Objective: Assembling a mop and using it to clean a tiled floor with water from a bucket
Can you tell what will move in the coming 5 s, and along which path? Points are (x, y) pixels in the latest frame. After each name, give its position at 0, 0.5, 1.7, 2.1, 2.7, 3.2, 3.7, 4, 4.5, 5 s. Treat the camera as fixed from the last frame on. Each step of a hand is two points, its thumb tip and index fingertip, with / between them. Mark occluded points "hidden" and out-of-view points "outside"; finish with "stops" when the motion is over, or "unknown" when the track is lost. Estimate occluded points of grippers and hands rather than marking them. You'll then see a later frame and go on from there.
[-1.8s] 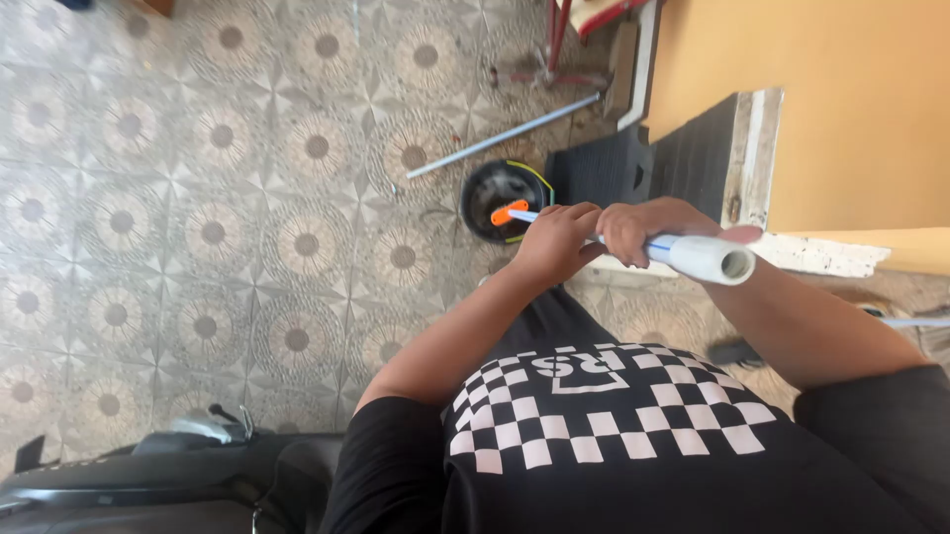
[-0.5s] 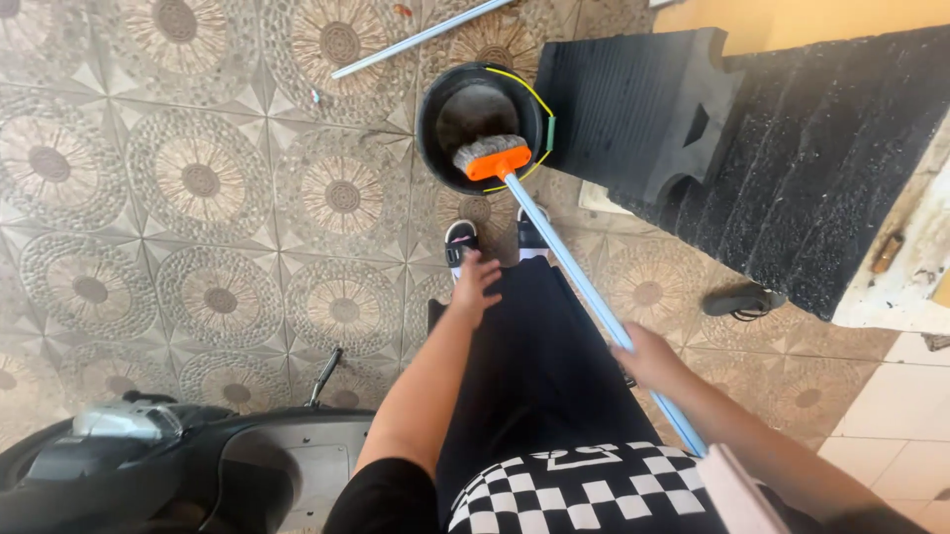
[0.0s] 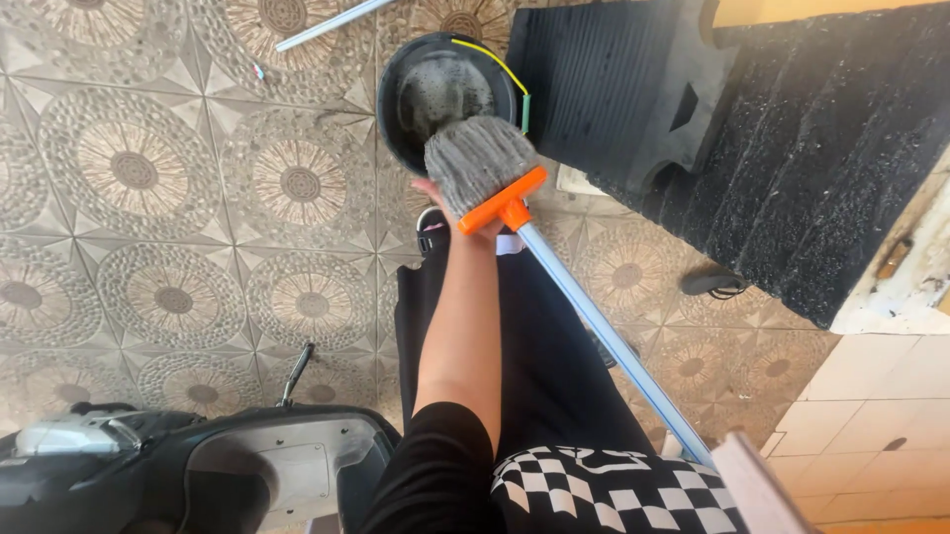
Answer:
string mop with orange head and light blue handle: (534, 240) (500, 271) (512, 254) (504, 286) (517, 281) (526, 242) (539, 255) (540, 287) (569, 380) outside
left hand: (453, 164)/(509, 139) (435, 214)/(481, 189) (481, 179)/(510, 175) (458, 211)/(517, 190) (502, 213)/(480, 181) (518, 172)/(473, 147) (526, 181)/(484, 167) (535, 201)/(496, 182) (503, 294)/(579, 281) outside
right hand: (701, 523)/(694, 490) (558, 233)/(514, 242) (444, 117)/(441, 88) (500, 131)/(421, 140) (438, 131)/(447, 97) (461, 109)/(467, 122) (476, 112)/(477, 130) (400, 100)/(468, 139) (554, 417)/(539, 335) (705, 466)/(709, 469)

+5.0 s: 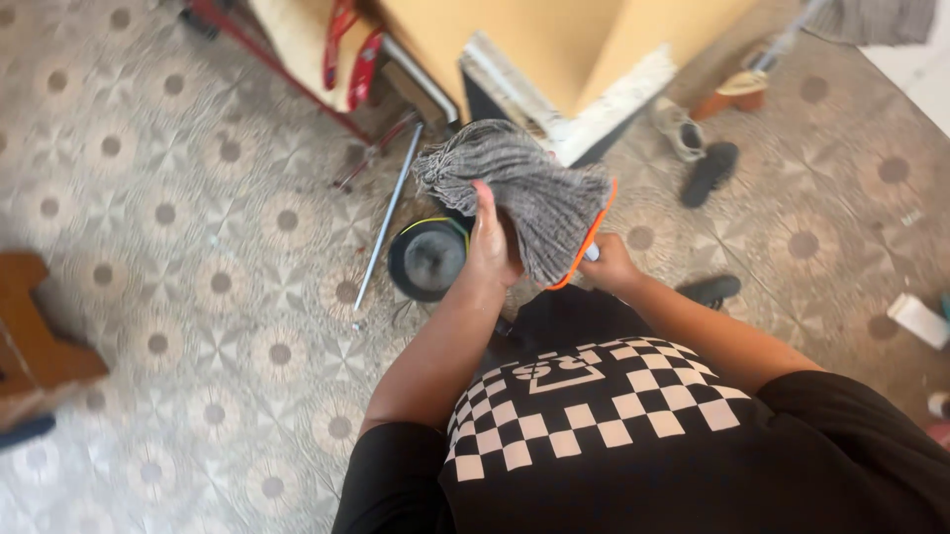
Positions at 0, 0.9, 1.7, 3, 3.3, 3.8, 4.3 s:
string mop with orange head and light blue handle: (564, 230) outside outside outside outside outside outside
left hand: (482, 166)/(528, 158) outside outside outside outside outside outside
right hand: (568, 258)/(579, 258) (943, 153)/outside outside outside outside outside outside

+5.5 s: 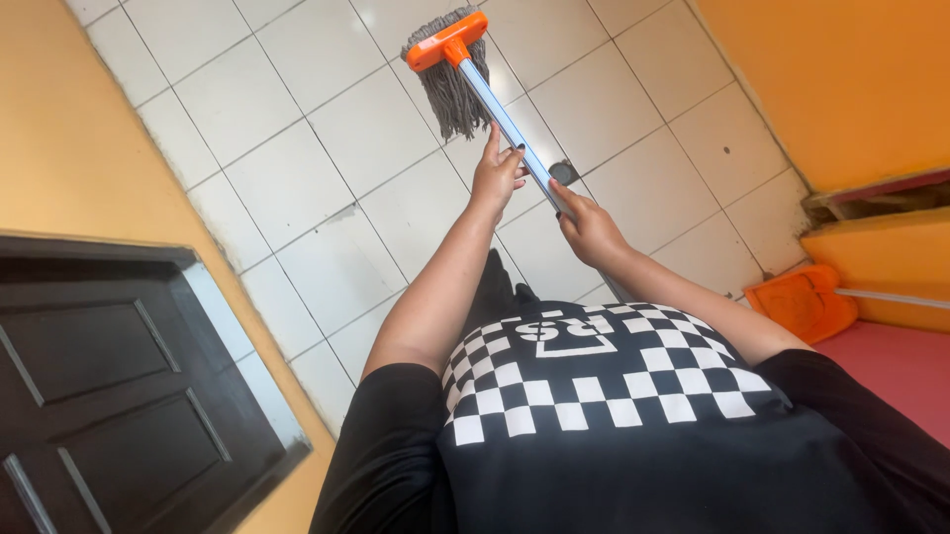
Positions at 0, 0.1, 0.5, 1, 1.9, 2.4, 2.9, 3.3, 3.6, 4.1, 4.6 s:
string mop with orange head and light blue handle: (487, 98) (462, 58) outside outside outside outside outside outside outside outside outside
left hand: (521, 149)/(493, 125) (504, 114)/(476, 91) outside outside outside outside outside outside outside outside outside
right hand: (563, 216)/(551, 180) (544, 183)/(532, 146) (477, 50)/(465, 7) outside outside outside outside outside outside outside outside

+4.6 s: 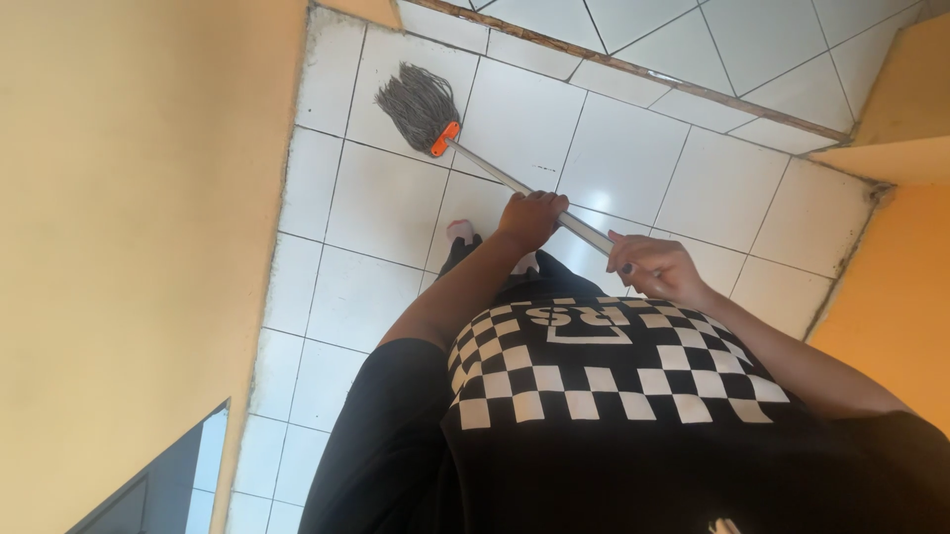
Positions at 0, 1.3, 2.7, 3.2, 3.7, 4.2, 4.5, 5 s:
string mop with orange head and light blue handle: (505, 179) (567, 139) (445, 97) (330, 163) (401, 78) (535, 76) (494, 88) (431, 62)
left hand: (555, 223)/(559, 209) (606, 194)/(605, 186) (508, 156)/(510, 147) (393, 194)/(393, 178) (464, 137)/(469, 119) (583, 139)/(583, 131) (549, 137)/(549, 123) (478, 134)/(479, 110)
right hand: (619, 264)/(633, 296) (650, 227)/(664, 270) (505, 156)/(517, 207) (400, 199)/(429, 217) (471, 142)/(492, 179) (595, 121)/(619, 168) (591, 123)/(616, 160) (531, 119)/(546, 158)

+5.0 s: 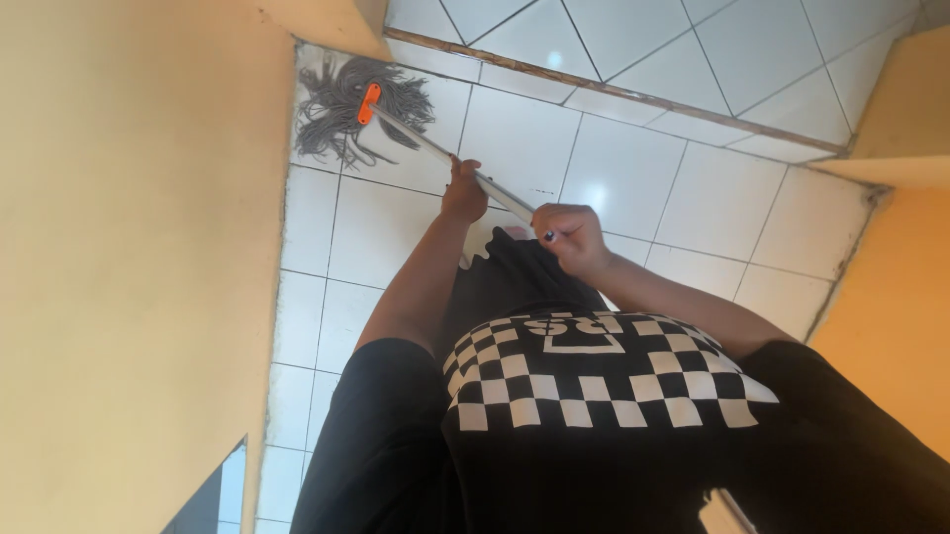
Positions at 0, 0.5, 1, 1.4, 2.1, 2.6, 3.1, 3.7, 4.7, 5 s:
string mop with orange head and light blue handle: (433, 148) (636, 169) (550, 222) (388, 243) (582, 269) (558, 295) (404, 294) (553, 366) (375, 358) (383, 358)
left hand: (481, 197)/(480, 172) (649, 207)/(645, 199) (588, 243)/(582, 232) (436, 257)/(426, 236) (596, 301)/(602, 275) (588, 326)/(588, 313) (453, 310)/(442, 289) (575, 367)/(574, 346) (415, 350)/(410, 328) (426, 353)/(420, 329)
right hand: (541, 230)/(556, 257) (736, 242)/(739, 289) (700, 293)/(698, 327) (525, 269)/(506, 306) (619, 389)/(616, 416) (648, 428)/(643, 459) (497, 374)/(506, 397) (592, 515)/outside (455, 437)/(463, 452) (478, 434)/(485, 457)

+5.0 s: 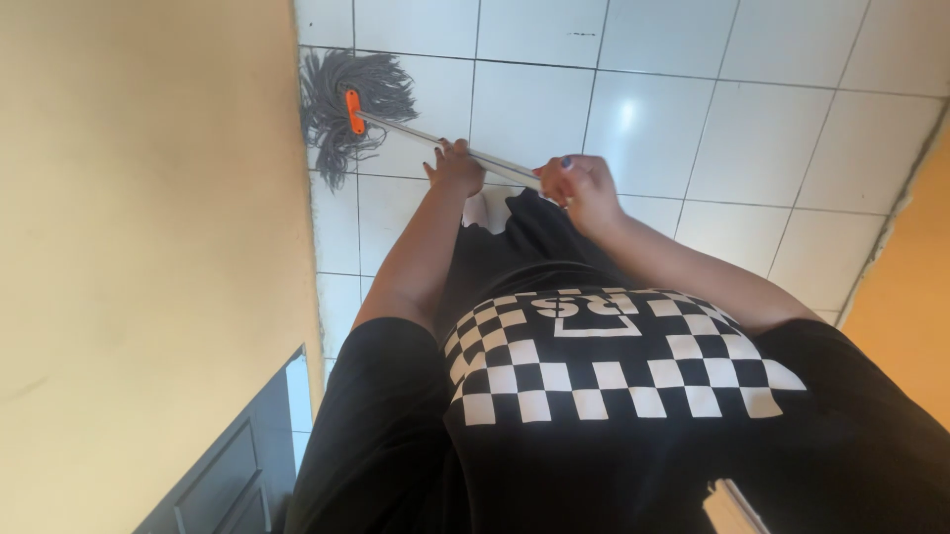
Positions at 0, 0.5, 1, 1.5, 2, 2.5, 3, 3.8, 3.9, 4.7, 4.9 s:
string mop with orange head and light blue handle: (430, 139) (662, 112) (607, 131) (372, 175) (474, 182) (574, 185) (457, 224) (569, 254) (610, 266) (687, 317) (694, 299)
left hand: (477, 168)/(466, 146) (659, 162)/(662, 142) (647, 171)/(641, 158) (437, 196)/(430, 178) (524, 209)/(522, 188) (560, 226)/(573, 213) (498, 243)/(492, 226) (596, 264)/(591, 247) (621, 275)/(622, 261) (675, 321)/(671, 316) (673, 314)/(673, 307)
right hand: (564, 155)/(573, 201) (702, 225)/(708, 256) (799, 203)/(782, 252) (475, 219)/(493, 247) (553, 265)/(555, 305) (512, 314)/(527, 340) (556, 302)/(560, 329) (677, 365)/(664, 398) (686, 399)/(675, 418) (771, 470)/(748, 477) (769, 466)/(746, 473)

